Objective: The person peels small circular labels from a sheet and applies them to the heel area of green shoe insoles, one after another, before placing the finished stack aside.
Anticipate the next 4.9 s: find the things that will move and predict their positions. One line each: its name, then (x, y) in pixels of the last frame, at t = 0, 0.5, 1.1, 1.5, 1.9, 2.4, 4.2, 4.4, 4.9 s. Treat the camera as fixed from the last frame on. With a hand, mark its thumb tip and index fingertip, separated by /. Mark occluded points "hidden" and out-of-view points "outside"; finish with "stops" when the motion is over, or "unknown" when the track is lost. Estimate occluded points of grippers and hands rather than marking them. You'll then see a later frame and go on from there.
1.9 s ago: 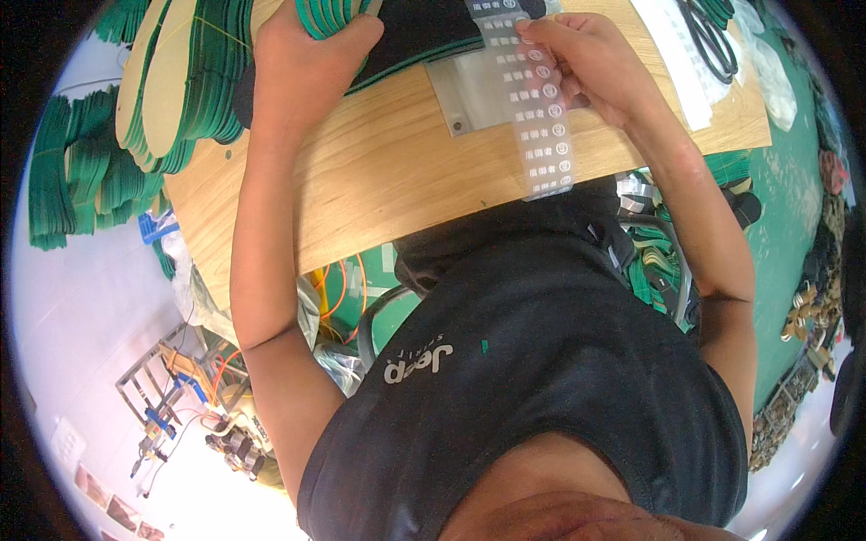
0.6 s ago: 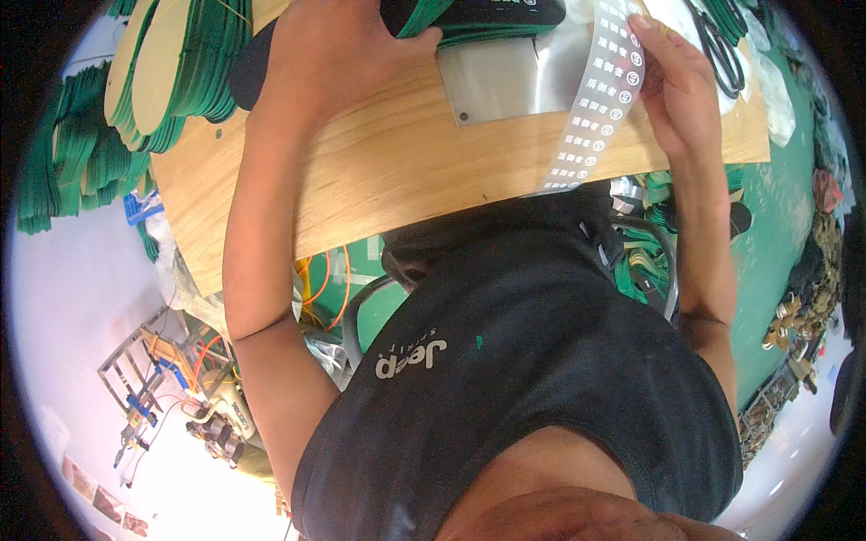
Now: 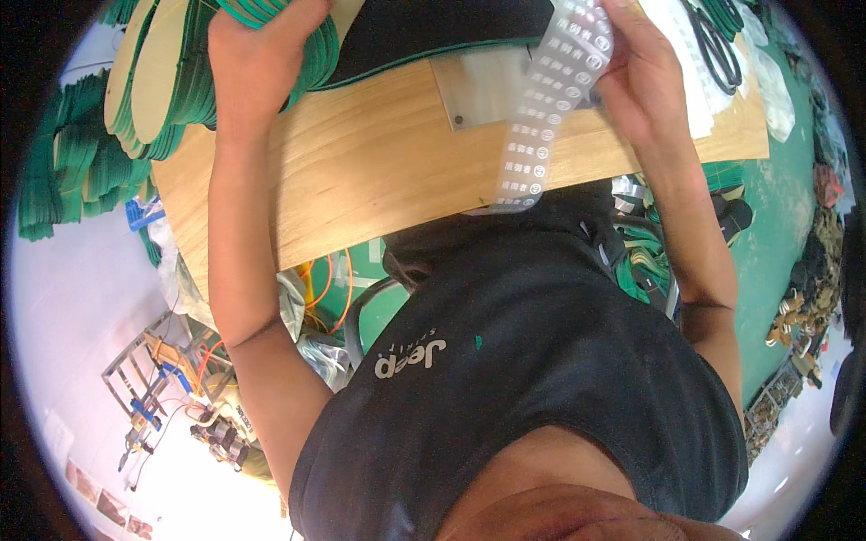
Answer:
stack of green and black insoles: (355, 38) (348, 40) (347, 35) (349, 37) (349, 37) (350, 37) (336, 41) (337, 40) (366, 28)
clear strip of white labels: (552, 97) (543, 91) (535, 97) (534, 99) (538, 98) (537, 99) (543, 101) (542, 102) (533, 103)
left hand: outside (309, 1)/outside (307, 3)/outside (309, 1)/outside (313, 1)/outside (306, 2)/outside (296, 9)/outside (289, 14)/outside (352, 13)/outside
right hand: (601, 2)/(575, 3) (540, 33)/(540, 61) (529, 35)/(544, 74) (528, 39)/(543, 74) (535, 42)/(542, 75) (535, 41)/(546, 72) (536, 31)/(549, 66) (535, 32)/(548, 65) (528, 35)/(540, 66)

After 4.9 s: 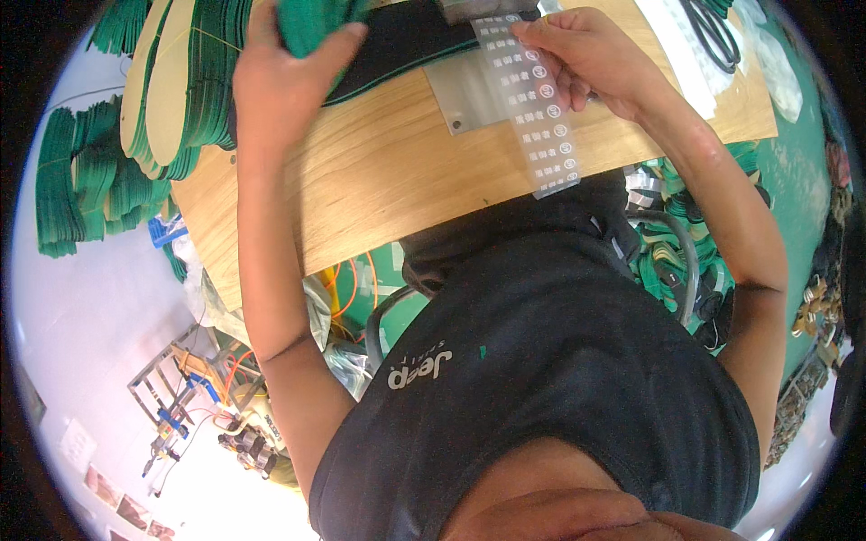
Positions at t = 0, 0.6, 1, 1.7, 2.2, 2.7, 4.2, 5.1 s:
stack of green and black insoles: (363, 43) (387, 35) (332, 59) (328, 60) (327, 61) (333, 52) (347, 44) (341, 51)
clear strip of white labels: (533, 103) (567, 98) (540, 99) (540, 103) (536, 103) (532, 104) (530, 107) (641, 41)
left hand: (347, 31)/(310, 5) (383, 63)/outside (290, 49)/(272, 30) (275, 43)/(258, 38) (294, 40)/(276, 45) (309, 38)/(286, 39) (331, 33)/(300, 21) (327, 70)/(312, 29)
right hand: (521, 35)/(536, 65) (570, 30)/(573, 60) (531, 32)/(539, 62) (532, 40)/(548, 71) (518, 36)/(539, 74) (524, 29)/(545, 72) (526, 35)/(541, 70) unknown

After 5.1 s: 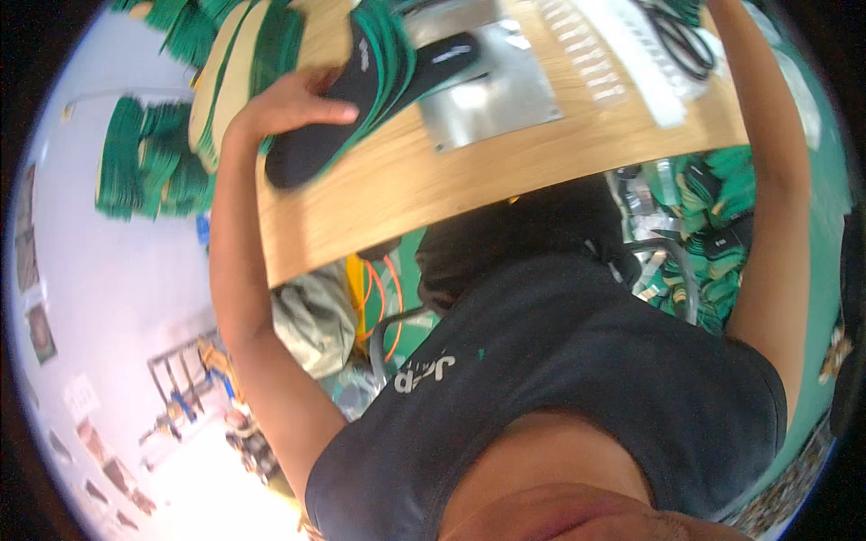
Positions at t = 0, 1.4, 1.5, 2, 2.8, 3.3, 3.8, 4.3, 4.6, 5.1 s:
stack of green and black insoles: (372, 88) (359, 111) (404, 122) (282, 157) (323, 171) (358, 395) (442, 239) outside (734, 108) (581, 71)
second stack of green and black insoles: (681, 9) (559, 537) outside (337, 249) (334, 225) (459, 410) (468, 403) (717, 377) (757, 466) (646, 385)
yellow rubber band: hidden hidden hidden hidden (328, 118) (374, 318) (318, 177) (738, 203) (736, 149) (579, 48)
left hand: (359, 102)/(353, 69) (264, 137)/(233, 92) (290, 120)/(254, 75) (230, 270)/(194, 221) (336, 232)/(278, 163) (343, 283)/(358, 273) (244, 209)/(251, 188) (561, 366)/(576, 356) (587, 226)/(584, 163) (616, 84)/outside

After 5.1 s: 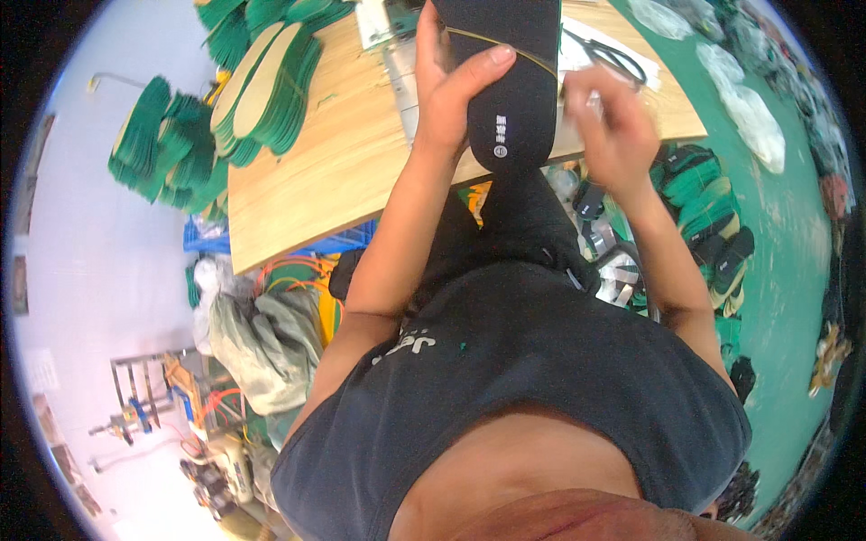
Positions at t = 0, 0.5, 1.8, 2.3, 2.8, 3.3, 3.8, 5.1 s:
stack of green and black insoles: (506, 61) (736, 123) hidden hidden hidden hidden hidden hidden
second stack of green and black insoles: (511, 81) (750, 141) hidden hidden hidden hidden hidden hidden
yellow rubber band: (503, 46) (755, 103) hidden hidden hidden hidden hidden hidden
stack of unlabelled green and black insoles: (288, 97) hidden (329, 77) (275, 152) (267, 248) (284, 250) (330, 190) (374, 132)
banded stack of green and tan insoles: (268, 81) hidden (298, 71) (287, 124) (285, 241) (301, 251) (306, 206) (289, 116)
left hand: (522, 57)/outside (358, 15)/(364, 3) (292, 70)/(289, 73) (269, 195)/(244, 182) (272, 206)/(254, 185) (285, 203)/(264, 177) (295, 174)/(269, 142) (353, 170)/(329, 115)
right hand: (573, 97)/(592, 43) (772, 141)/(771, 125) unknown

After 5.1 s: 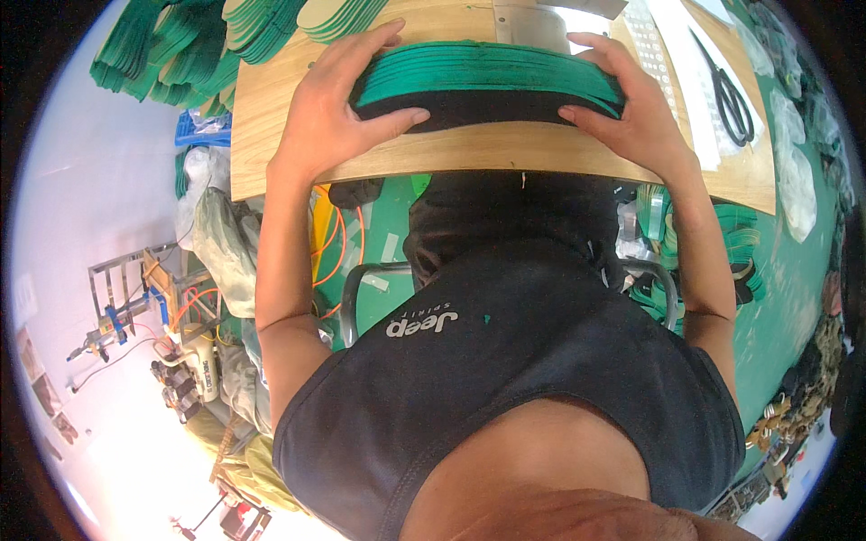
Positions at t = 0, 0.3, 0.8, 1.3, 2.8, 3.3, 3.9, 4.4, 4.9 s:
stack of unlabelled green and black insoles: (487, 84) (492, 83) (496, 94) (518, 101) (492, 99) (499, 84) (487, 42) (464, 28) (452, 27)
left hand: (421, 108)/(407, 28) (426, 112)/(409, 34) (408, 81)/(395, 38) (324, 51)/(381, 30) (403, 150)/(391, 60) (405, 132)/(380, 39) (399, 82)/outside (382, 56)/outside (379, 70)/(348, 2)
right hand: (566, 110)/(568, 40) (572, 105)/(570, 50) (600, 117)/(600, 64) (643, 81)/(607, 56) (599, 154)/(614, 93) (609, 127)/(611, 68) (587, 72)/(599, 27) (581, 55)/(592, 11) (579, 48)/(589, 11)

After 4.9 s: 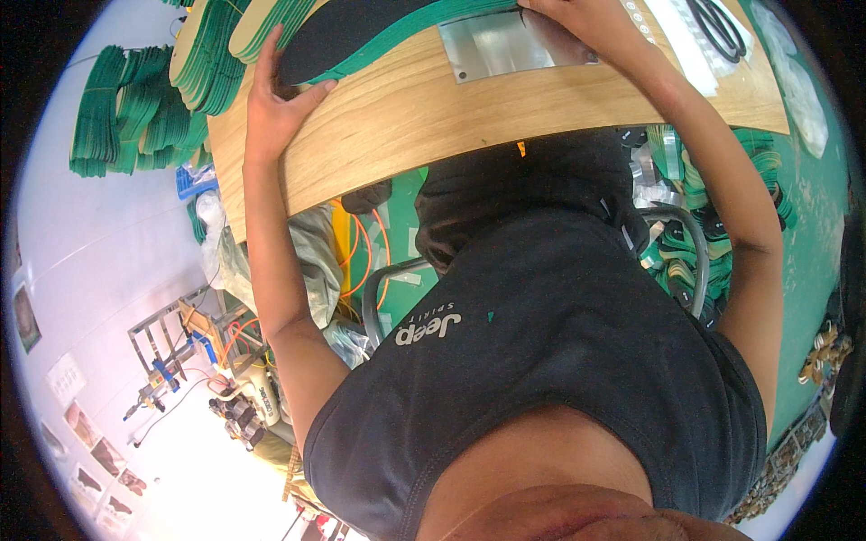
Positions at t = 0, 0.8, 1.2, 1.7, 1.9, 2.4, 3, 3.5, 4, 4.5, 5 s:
clear strip of white labels: (639, 19) (640, 21) (647, 88) (648, 84) (620, 65) (598, 72) (599, 57) (631, 95) (640, 111) (611, 118) (644, 168)
stack of unlabelled green and black insoles: (386, 19) (415, 6) stops
black scissors: (716, 27) (716, 27) (716, 27) (716, 27) (719, 28) (727, 29) (701, 136) (685, 149) (684, 160) (760, 141) (753, 63)
left hand: (335, 82)/(282, 28) (456, 31)/(475, 38) (604, 49)/(608, 54) (615, 52)/(614, 62) (581, 34)/(587, 51) (578, 34)/(584, 43) (573, 29)/(579, 33) (620, 73)/(620, 79) (632, 95)/(629, 97) (601, 75)/(600, 63) (617, 144)/(634, 139)
right hand: outside outside (625, 223)/(637, 192) (620, 46)/(620, 4) (710, 8)/outside (720, 15)/outside (702, 184)/(675, 110) (695, 225)/(669, 130) (690, 226)/(672, 145) (742, 143)/(744, 104) (695, 54)/(671, 40)

